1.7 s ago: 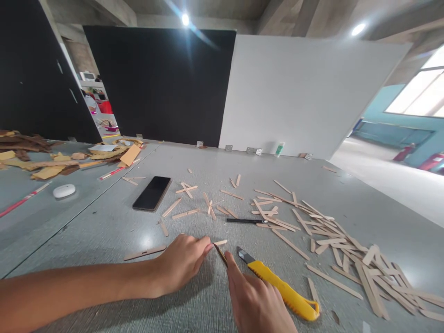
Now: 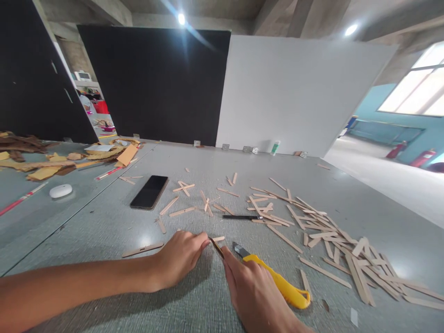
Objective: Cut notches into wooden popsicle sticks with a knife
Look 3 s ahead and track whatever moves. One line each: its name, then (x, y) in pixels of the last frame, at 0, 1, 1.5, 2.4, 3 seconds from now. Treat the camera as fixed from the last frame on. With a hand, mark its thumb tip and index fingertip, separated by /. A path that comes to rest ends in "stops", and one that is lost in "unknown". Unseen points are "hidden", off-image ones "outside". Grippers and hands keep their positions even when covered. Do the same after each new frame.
right hand: (230, 262)/(219, 252) (239, 269)/(221, 244) (245, 283)/(221, 243) stops

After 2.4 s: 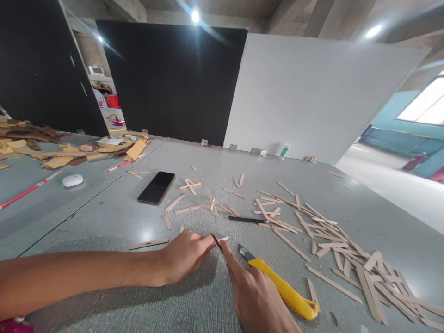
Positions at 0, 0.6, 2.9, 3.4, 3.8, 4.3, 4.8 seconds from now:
notched wooden popsicle stick: (220, 240) (217, 239) (231, 269) (230, 265) (223, 245) (220, 244) (219, 244)
left hand: (211, 246)/(207, 257) (209, 245)/(206, 256) (201, 296)/(219, 281) (206, 297)/(220, 283) (206, 261)/(212, 256) (207, 250)/(203, 263) (213, 247)/(205, 259)

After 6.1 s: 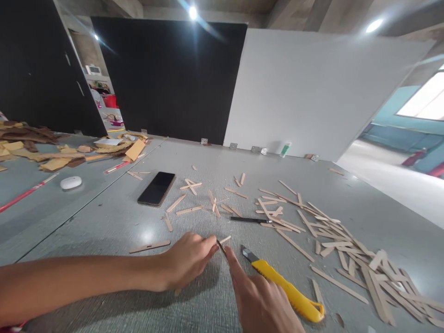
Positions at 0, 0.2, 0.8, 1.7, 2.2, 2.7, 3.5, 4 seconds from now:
right hand: (250, 289)/(226, 249) (253, 287)/(228, 248) (250, 282)/(232, 255) (250, 299)/(224, 247) (245, 283)/(225, 239) (243, 278)/(225, 241) (248, 290)/(224, 245) (244, 283)/(222, 247)

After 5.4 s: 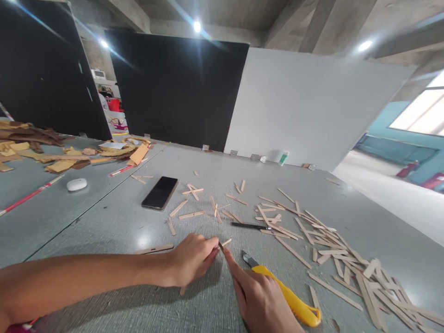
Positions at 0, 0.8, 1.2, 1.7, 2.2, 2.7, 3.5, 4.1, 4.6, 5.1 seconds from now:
notched wooden popsicle stick: (224, 243) (223, 243) (223, 245) (222, 243) (217, 237) (234, 269) (231, 264) (224, 286) stops
slim gold and black craft knife: (221, 247) (223, 249) (223, 251) (221, 249) (235, 257) (245, 252) (281, 235) (267, 269) (260, 262) (248, 255)
left hand: (216, 249)/(211, 259) (216, 249)/(210, 259) (216, 249)/(210, 260) (216, 251)/(210, 261) (212, 240)/(207, 251) (222, 285)/(233, 276) (227, 266)/(224, 280) (221, 281)/(209, 299) (219, 280)/(208, 301) (219, 284)/(208, 299)
right hand: (241, 279)/(224, 252) (240, 276)/(224, 252) (243, 282)/(225, 251) (248, 289)/(224, 248) (259, 290)/(238, 258) (237, 260)/(239, 275) (270, 234)/(265, 234) (247, 261)/(234, 274) (240, 257)/(235, 283) (234, 251)/(232, 280)

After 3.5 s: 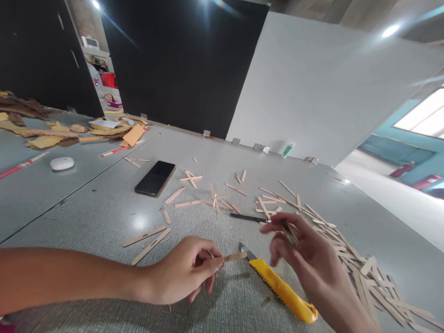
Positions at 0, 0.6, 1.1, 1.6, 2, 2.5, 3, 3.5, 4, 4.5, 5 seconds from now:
notched wooden popsicle stick: (230, 258) (221, 279) (223, 280) (221, 282) (222, 285) (226, 277) (225, 276) (225, 277) (223, 274) stops
slim gold and black craft knife: (290, 233) (269, 266) (261, 258) (249, 249) (249, 248) (280, 259) (273, 246) (271, 254) (271, 270) (263, 278) (262, 271)
left hand: (225, 260)/(220, 274) (218, 274)/(204, 292) (216, 272)/(202, 294) (215, 277)/(203, 292) (216, 277)/(204, 294) (217, 273)/(202, 291) (219, 272)/(202, 292) (219, 272)/(202, 292) (218, 271)/(202, 289) (218, 271)/(207, 289) (216, 273)/(208, 286)
right hand: (278, 231)/(271, 230) (248, 257)/(232, 267) (241, 252)/(233, 276) (233, 245)/(229, 274) (233, 249)/(231, 277) (247, 248)/(243, 260) (258, 239)/(255, 239) (268, 233)/(262, 261) (248, 252)/(238, 276) (232, 260)/(231, 284) (235, 255)/(231, 277)

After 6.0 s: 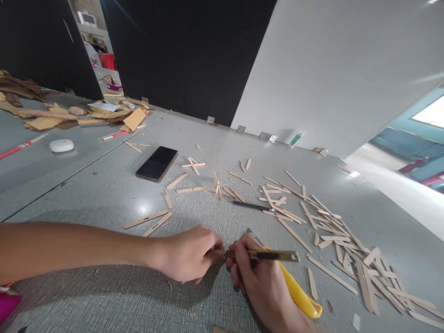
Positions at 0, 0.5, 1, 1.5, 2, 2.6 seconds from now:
notched wooden popsicle stick: (224, 256) (222, 253) (223, 251) (223, 250) (222, 249) (230, 242)
slim gold and black craft knife: (264, 255) (247, 233) (261, 243) (261, 251) (252, 242) (291, 257)
left hand: (220, 260)/(215, 271) (217, 260)/(218, 272) (218, 258)/(216, 267) (219, 255)/(222, 271) (218, 258)/(222, 268) (225, 242)/(218, 257)
right hand: (234, 241)/(234, 262) (225, 234)/(227, 264) (234, 230)/(234, 255) (229, 236)/(232, 259) (224, 233)/(232, 256) (247, 231)/(240, 240)

